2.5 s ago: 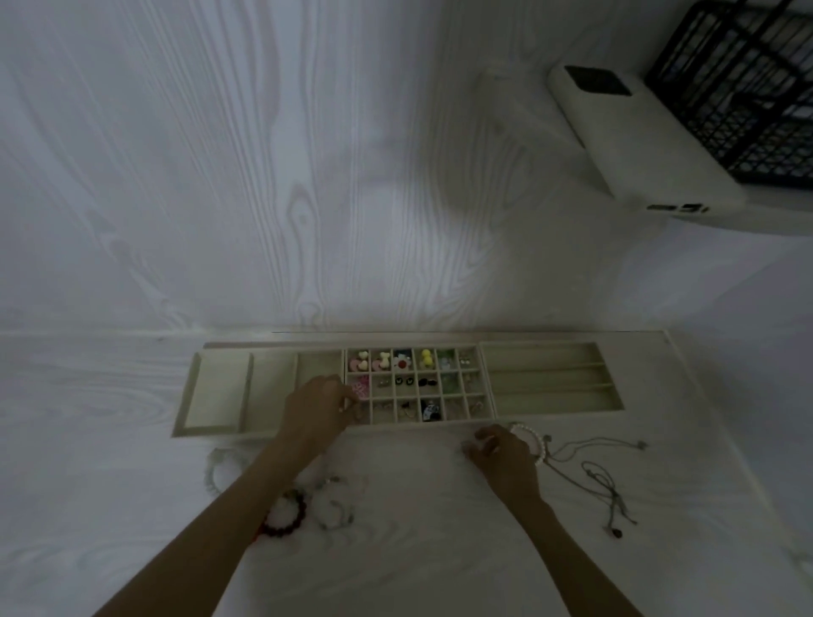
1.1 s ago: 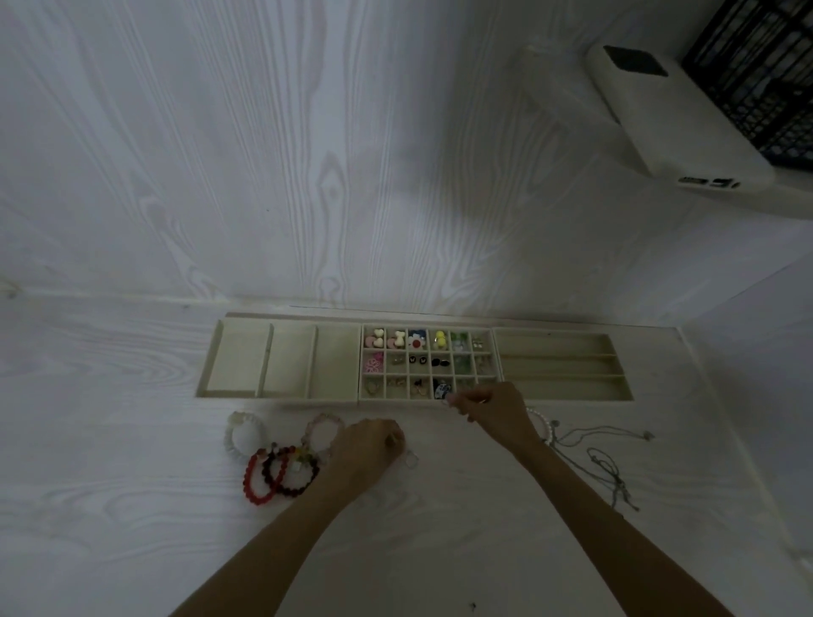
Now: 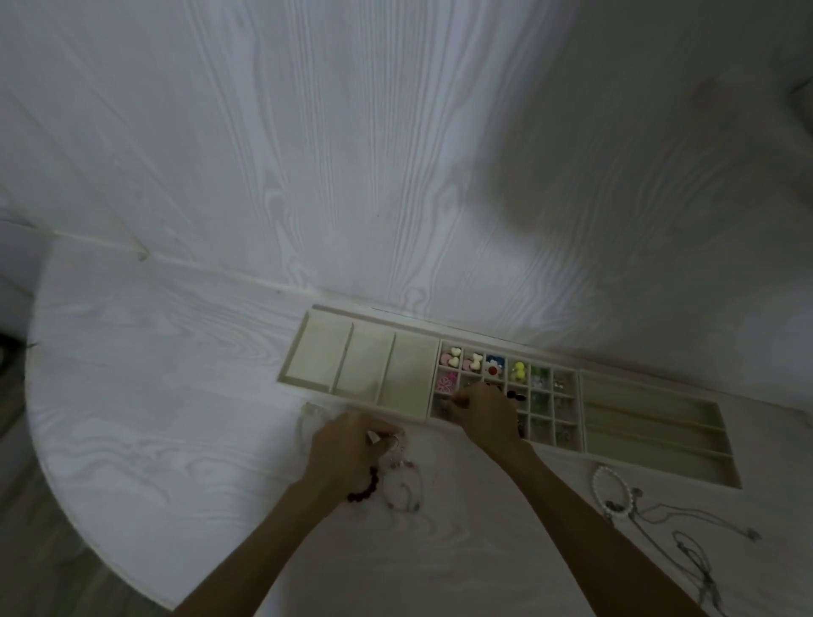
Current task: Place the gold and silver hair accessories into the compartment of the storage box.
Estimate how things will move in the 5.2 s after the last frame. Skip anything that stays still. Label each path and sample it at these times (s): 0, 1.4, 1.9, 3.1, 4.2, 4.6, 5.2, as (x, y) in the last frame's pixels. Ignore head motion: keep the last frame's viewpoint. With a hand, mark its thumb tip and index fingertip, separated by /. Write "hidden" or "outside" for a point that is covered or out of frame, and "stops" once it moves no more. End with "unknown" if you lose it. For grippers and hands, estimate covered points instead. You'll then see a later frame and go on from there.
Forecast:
left hand: (395, 433)/(400, 426) (417, 389)/(430, 373) (398, 409)/(423, 382) (422, 395)/(447, 389) (441, 404)/(445, 396) (426, 417)/(453, 398) (427, 416)/(435, 401)
right hand: (447, 397)/(449, 404) (470, 415)/(453, 406) (449, 420)/(439, 412) (470, 412)/(446, 396) (488, 409)/(467, 398) (475, 413)/(449, 398) (466, 412)/(439, 392)

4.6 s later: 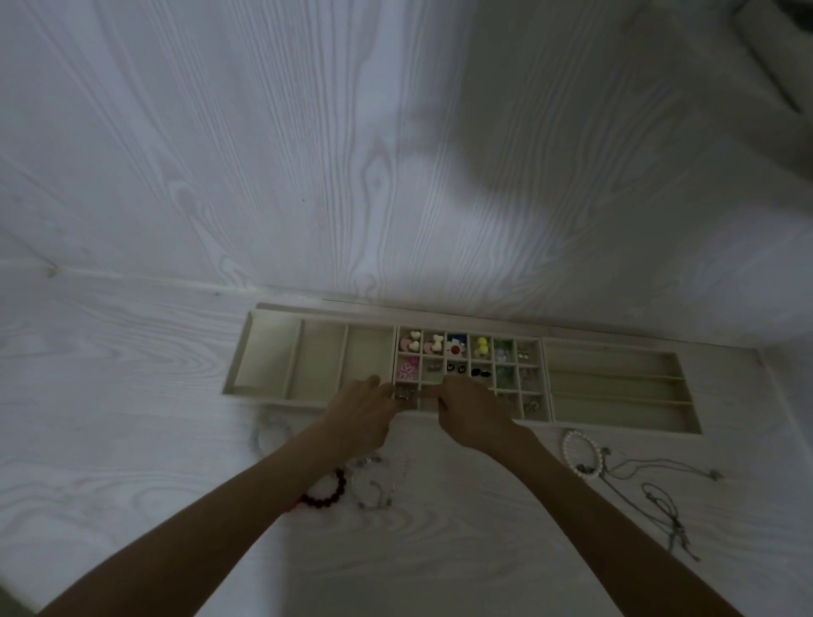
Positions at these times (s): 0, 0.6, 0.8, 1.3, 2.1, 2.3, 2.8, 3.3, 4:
left hand: (389, 410)/(416, 385) (390, 409)/(399, 391) (390, 405)/(401, 387) (371, 387)/(388, 374) (391, 398)/(408, 383) (391, 404)/(410, 386) (390, 401)/(401, 388) (399, 394)/(406, 382) (395, 396)/(399, 388)
right hand: (440, 398)/(412, 386) (430, 398)/(402, 381) (427, 394)/(406, 387) (406, 385)/(406, 386) (408, 378)/(411, 376) (424, 380)/(416, 377) (430, 399)/(410, 393) (434, 398)/(411, 386) (427, 400)/(411, 387)

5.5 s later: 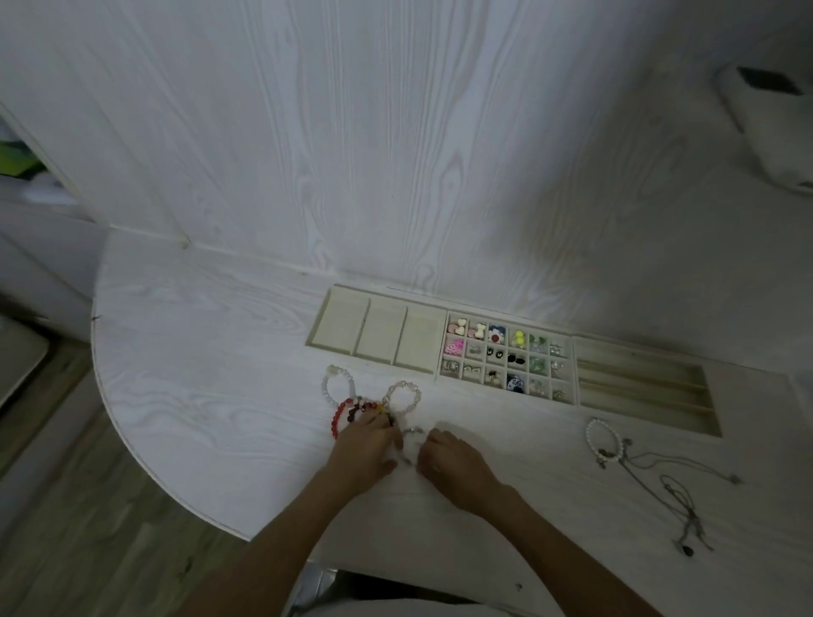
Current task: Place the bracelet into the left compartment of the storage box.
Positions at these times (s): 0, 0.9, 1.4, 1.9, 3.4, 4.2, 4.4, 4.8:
silver charm bangle: (412, 447) (396, 398) (344, 311) stops
pale pink crystal bracelet: (403, 397) (403, 397) (403, 397) (403, 397) (403, 397) (403, 397) (403, 397) (423, 433)
translucent white bracelet: (338, 387) (338, 387) (338, 387) (338, 387) (338, 387) (338, 387) (338, 387) (315, 411)
left hand: (400, 457)/(402, 438) (382, 376)/(400, 382) (327, 306)/(330, 303) (331, 328)/(328, 309) (318, 327)/(327, 293) (325, 404)/(342, 384) (308, 425)/(335, 395) (295, 432)/(302, 411)
right hand: (418, 458)/(422, 459) (409, 396)/(400, 393) (364, 306)/(366, 303) (356, 294)/(352, 291) (367, 336)/(350, 316) (417, 423)/(399, 405) (417, 433)/(403, 416) (435, 441)/(438, 442)

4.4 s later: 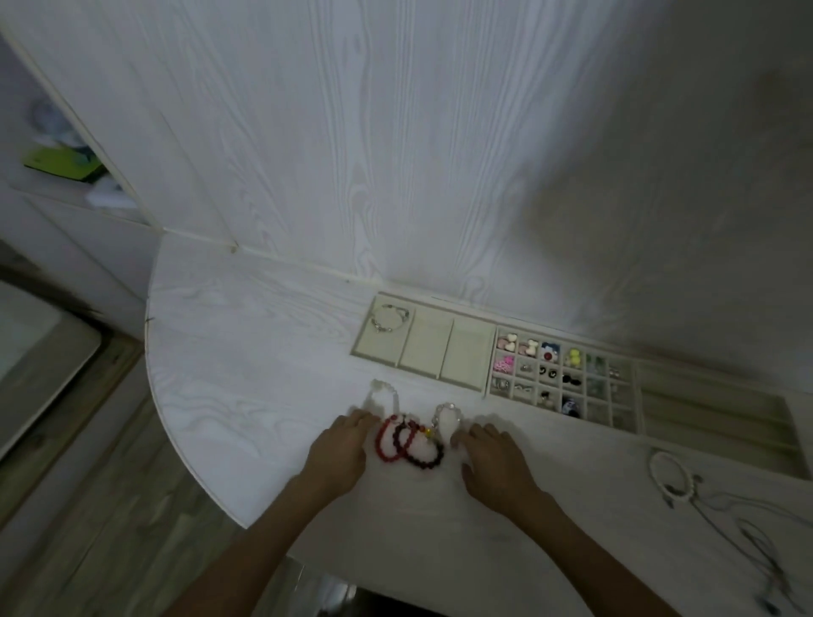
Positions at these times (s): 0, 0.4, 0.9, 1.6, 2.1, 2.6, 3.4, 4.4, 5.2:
pale pink crystal bracelet: (447, 421) (469, 454) (455, 436) (391, 337) (386, 350) (381, 343) stops
dark beaded bracelet: (419, 445) (419, 445) (419, 445) (419, 445) (419, 445) (419, 445) (419, 445) (419, 445) (455, 471)
red beaded bracelet: (396, 439) (396, 439) (396, 439) (396, 439) (396, 439) (396, 439) (396, 439) (396, 439) (410, 448)
translucent white bracelet: (381, 399) (360, 425) stops
left hand: (354, 441)/(381, 410) (341, 448)/(347, 424) (445, 481)/(454, 421) (374, 337)/(380, 339) (369, 338)/(368, 340) (362, 354)/(364, 344) (362, 363)/(366, 357) (359, 433)/(352, 421) (419, 459)/(421, 431)
right hand: (467, 456)/(451, 437) (485, 466)/(487, 466) (460, 420)/(444, 423) (404, 318)/(400, 324) (397, 335)/(397, 341) (396, 334)/(390, 328) (421, 368)/(396, 355) (412, 436)/(412, 415) (464, 451)/(461, 452)

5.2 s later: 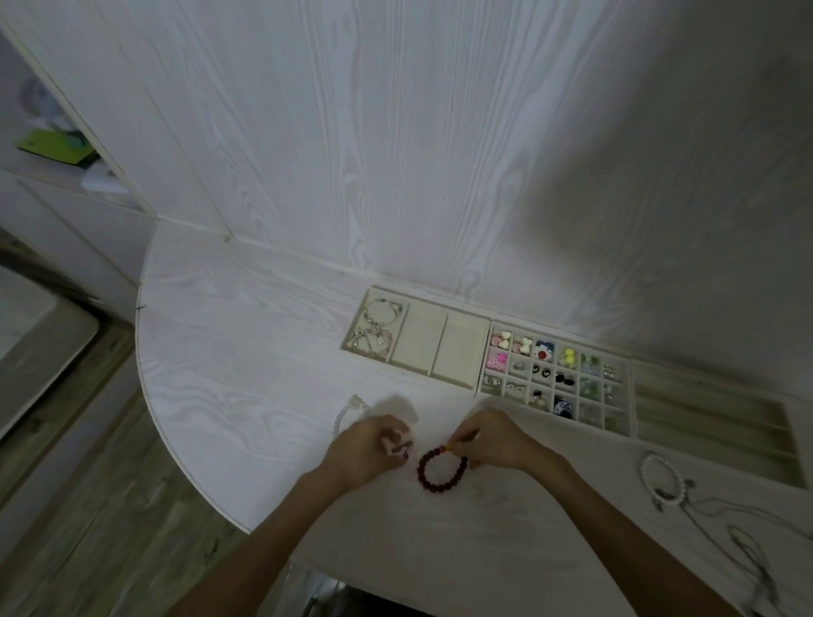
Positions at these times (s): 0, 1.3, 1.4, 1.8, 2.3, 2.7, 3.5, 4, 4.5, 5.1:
dark beaded bracelet: (442, 468) (423, 323) stops
red beaded bracelet: (398, 444) (382, 445) (382, 445) (382, 445) (382, 445) (382, 445) (382, 445) (383, 448) (390, 438) (412, 356)
left hand: (406, 455)/(408, 427) (416, 294)/(428, 291) (418, 296)/(427, 294) (403, 348)/(400, 335) (409, 330)/(406, 328) (399, 348)/(407, 340) (383, 343)/(388, 339) (369, 437)/(372, 417) (386, 454)/(386, 414) (398, 344)/(399, 342)
right hand: (452, 449)/(448, 449) (442, 322)/(441, 312) (440, 320)/(441, 311) (435, 317)/(435, 311) (447, 344)/(434, 328) (449, 354)/(430, 338) (429, 364)/(418, 358) (395, 433)/(388, 414) (395, 436)/(389, 432) (431, 350)/(430, 345)

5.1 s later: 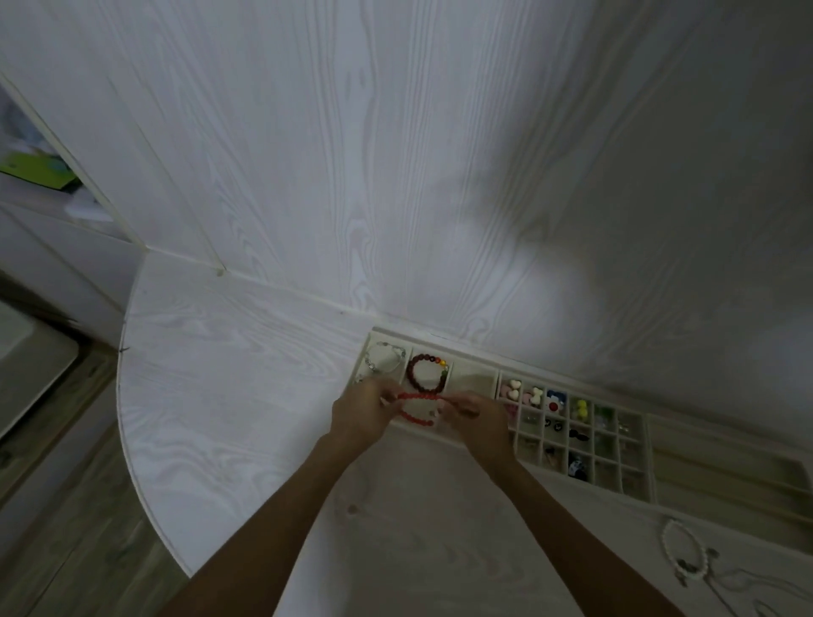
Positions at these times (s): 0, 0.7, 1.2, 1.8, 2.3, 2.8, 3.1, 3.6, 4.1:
translucent white bracelet: (352, 487) (352, 487) (352, 487) (352, 487) (352, 487) (352, 487) (360, 494) (427, 476) (483, 426)
left hand: (403, 398)/(404, 394) (404, 400)/(408, 383) (400, 441)/(408, 433) (397, 429)/(411, 417) (344, 410)/(359, 401) (340, 483)/(332, 465) (346, 482)/(343, 476) (423, 478)/(428, 473) (464, 424)/(475, 406)
right hand: (440, 405)/(438, 400) (426, 397)/(430, 393) (439, 387)/(437, 386) (462, 437)/(432, 414) (448, 432)/(423, 416) (386, 481)/(368, 438) (390, 495)/(370, 461) (434, 492)/(429, 481) (488, 443)/(480, 437)

